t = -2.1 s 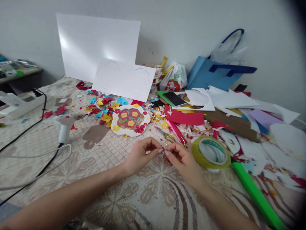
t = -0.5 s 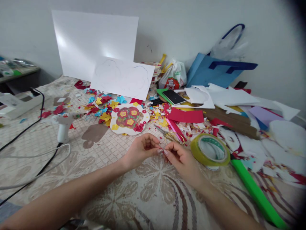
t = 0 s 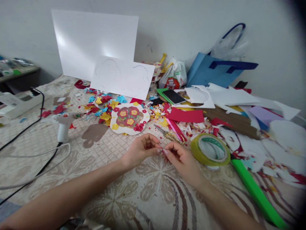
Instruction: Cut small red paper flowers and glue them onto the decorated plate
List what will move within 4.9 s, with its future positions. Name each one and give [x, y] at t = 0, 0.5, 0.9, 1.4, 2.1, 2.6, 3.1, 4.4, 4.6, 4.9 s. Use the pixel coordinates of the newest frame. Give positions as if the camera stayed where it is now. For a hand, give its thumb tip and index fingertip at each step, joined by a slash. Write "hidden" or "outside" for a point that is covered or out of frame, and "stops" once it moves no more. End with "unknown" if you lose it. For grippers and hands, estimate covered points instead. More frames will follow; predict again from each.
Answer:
left hand: [163, 152]/[158, 144] [163, 151]/[157, 144] [162, 150]/[157, 143] [163, 151]/[157, 144] [162, 150]/[157, 143] [163, 151]/[159, 149] [162, 148]/[159, 152] [163, 150]/[161, 152] stops

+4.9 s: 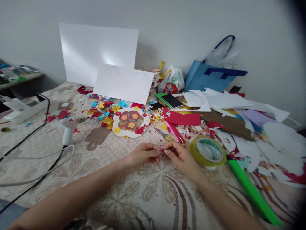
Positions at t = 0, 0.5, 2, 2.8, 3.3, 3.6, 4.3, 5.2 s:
small red paper piece: [162, 150] [161, 150] [164, 154] [161, 151] [162, 152] [161, 151] [165, 156] [164, 164]
left hand: [164, 153]/[162, 155] [164, 153]/[161, 156] [164, 157]/[163, 158] [163, 153]/[160, 157] [164, 156]/[160, 156] [162, 156]/[160, 156] [166, 160]/[162, 160] [165, 165]/[162, 168]
right hand: [165, 150]/[164, 151] [164, 150]/[164, 154] [166, 153]/[166, 155] [164, 151]/[164, 151] [164, 151]/[164, 152] [174, 119]/[174, 118] [166, 102]/[176, 98] [177, 136]/[173, 133]

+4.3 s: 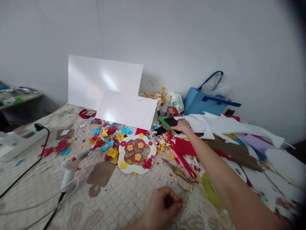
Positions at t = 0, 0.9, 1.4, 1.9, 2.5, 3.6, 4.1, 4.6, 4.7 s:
small red paper piece: [180, 201] [180, 209] [181, 210] [184, 209] hidden hidden hidden hidden hidden
left hand: [184, 208]/[177, 206] [182, 213]/[178, 215] [176, 215]/[180, 215] [179, 217]/[183, 215] [183, 210]/[180, 217] unknown
right hand: [170, 127]/[179, 122] [192, 176]/[187, 172] unknown

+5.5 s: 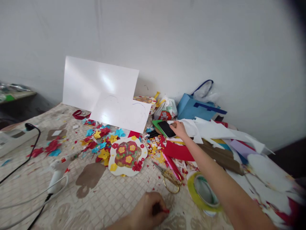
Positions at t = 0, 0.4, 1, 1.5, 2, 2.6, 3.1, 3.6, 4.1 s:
small red paper piece: [168, 211] [161, 192] [158, 185] [157, 186] [157, 193] [158, 194] [157, 191] stops
left hand: [165, 218]/[166, 217] [164, 197]/[158, 197] [160, 190]/[157, 192] [159, 189]/[156, 190] [159, 195]/[157, 195] [158, 194]/[157, 197] stops
right hand: [170, 124]/[172, 123] [170, 162]/[166, 163] [159, 184]/[161, 188] [158, 185]/[160, 190] [161, 193]/[160, 192] [162, 191]/[160, 194] [160, 190]/[161, 195] stops

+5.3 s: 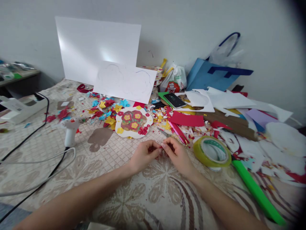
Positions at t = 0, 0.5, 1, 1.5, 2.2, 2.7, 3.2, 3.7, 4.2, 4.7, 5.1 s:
left hand: [164, 150]/[161, 152] [163, 149]/[160, 152] [164, 150]/[162, 152] [164, 150]/[162, 151] [161, 144]/[160, 149] [161, 146]/[160, 148] [161, 146]/[160, 149] [161, 146]/[160, 149] [164, 150]/[163, 150] stops

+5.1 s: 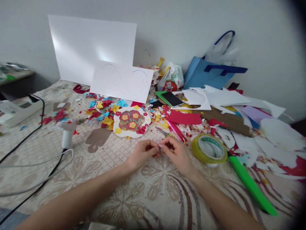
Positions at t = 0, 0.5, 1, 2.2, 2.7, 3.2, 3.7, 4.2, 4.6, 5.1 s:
small red paper piece: [160, 146] [160, 147] [160, 145] [157, 137] [162, 143] [161, 145] [160, 141] [156, 138] stops
gold-handled scissors: [165, 134] [165, 134] [165, 134] [175, 130] [171, 136] [172, 136] [171, 136] [168, 153] stops
left hand: [161, 149]/[159, 150] [162, 150]/[160, 152] [162, 146]/[159, 151] [158, 138]/[156, 141] [162, 145]/[161, 149] [162, 146]/[161, 150] [160, 142]/[159, 146] [157, 139]/[157, 142] stops
right hand: [162, 145]/[162, 147] [161, 144]/[163, 149] [170, 139]/[169, 142] [171, 139]/[171, 137] [164, 144]/[164, 145] [163, 143]/[164, 146] [165, 142]/[166, 148] [163, 159]/[170, 165] stops

